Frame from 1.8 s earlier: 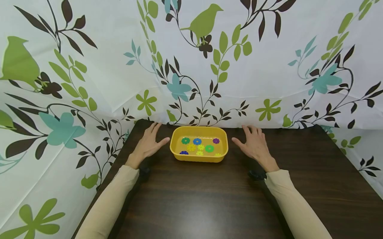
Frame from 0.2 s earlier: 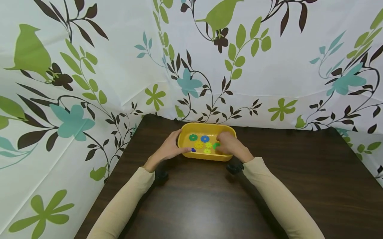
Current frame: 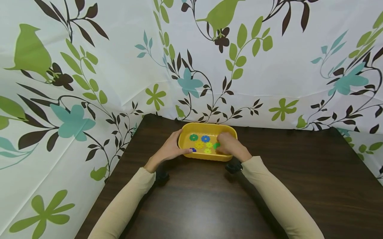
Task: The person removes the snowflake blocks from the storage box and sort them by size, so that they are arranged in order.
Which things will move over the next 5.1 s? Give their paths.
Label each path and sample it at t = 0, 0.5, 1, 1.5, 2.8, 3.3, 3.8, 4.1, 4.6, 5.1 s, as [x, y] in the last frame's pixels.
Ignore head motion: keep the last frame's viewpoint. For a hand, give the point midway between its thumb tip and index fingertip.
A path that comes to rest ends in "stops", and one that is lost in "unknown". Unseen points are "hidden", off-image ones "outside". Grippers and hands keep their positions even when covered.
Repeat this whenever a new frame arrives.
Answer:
light green snowflake block: [217, 145] [217, 145] [215, 145] [216, 146] [220, 143] [228, 141] [235, 141] [239, 141] [244, 142] [243, 146]
right hand: [219, 150] [218, 150] [215, 148] [214, 149] [216, 147] [225, 144] [233, 144] [236, 144] [242, 143] [241, 148]

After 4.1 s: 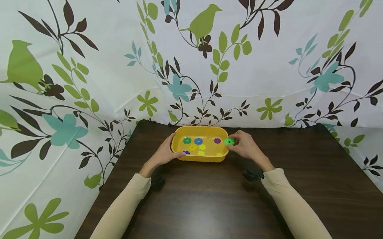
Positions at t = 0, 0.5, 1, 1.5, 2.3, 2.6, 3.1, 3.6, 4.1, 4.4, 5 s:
right hand: [227, 144] [233, 143] [232, 148] [230, 150] [231, 146] [231, 139] [210, 135] [197, 138] [196, 143] stops

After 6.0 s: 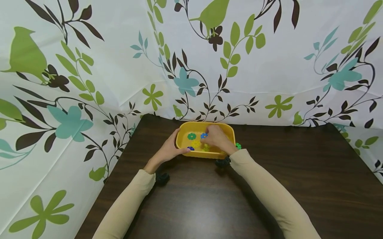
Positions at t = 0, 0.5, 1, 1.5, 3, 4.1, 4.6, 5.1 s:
light blue snowflake block: [204, 135] [211, 134] [224, 134] [238, 136] [247, 145] stops
right hand: [202, 139] [209, 136] [222, 136] [236, 138] [246, 147] [212, 139] [197, 142] [193, 145]

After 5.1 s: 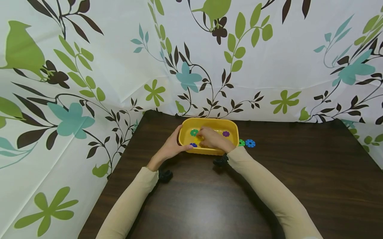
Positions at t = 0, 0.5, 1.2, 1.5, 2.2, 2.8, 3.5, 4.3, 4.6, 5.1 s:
yellow snowflake block: [198, 141] [198, 140] [199, 140] [200, 138] [209, 136] [227, 134] [247, 136] [261, 142] stops
right hand: [196, 142] [195, 143] [197, 144] [199, 144] [207, 138] [224, 134] [246, 137] [261, 144] stops

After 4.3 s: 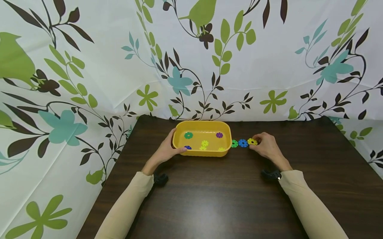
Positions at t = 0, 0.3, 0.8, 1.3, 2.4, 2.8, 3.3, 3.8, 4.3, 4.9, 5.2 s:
right hand: [252, 143] [253, 143] [253, 144] [247, 137] [189, 143] [184, 147] [183, 150] [185, 150] [187, 151] stops

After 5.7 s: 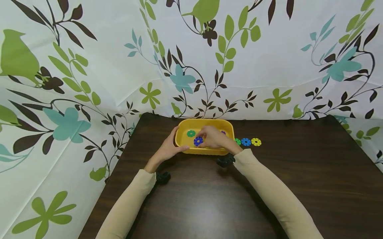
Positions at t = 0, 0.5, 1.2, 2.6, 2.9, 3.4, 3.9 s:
dark blue snowflake block: [198, 141] [209, 138] [233, 136] [267, 141] stops
right hand: [195, 144] [207, 141] [231, 138] [267, 142] [267, 142] [268, 143] [268, 139]

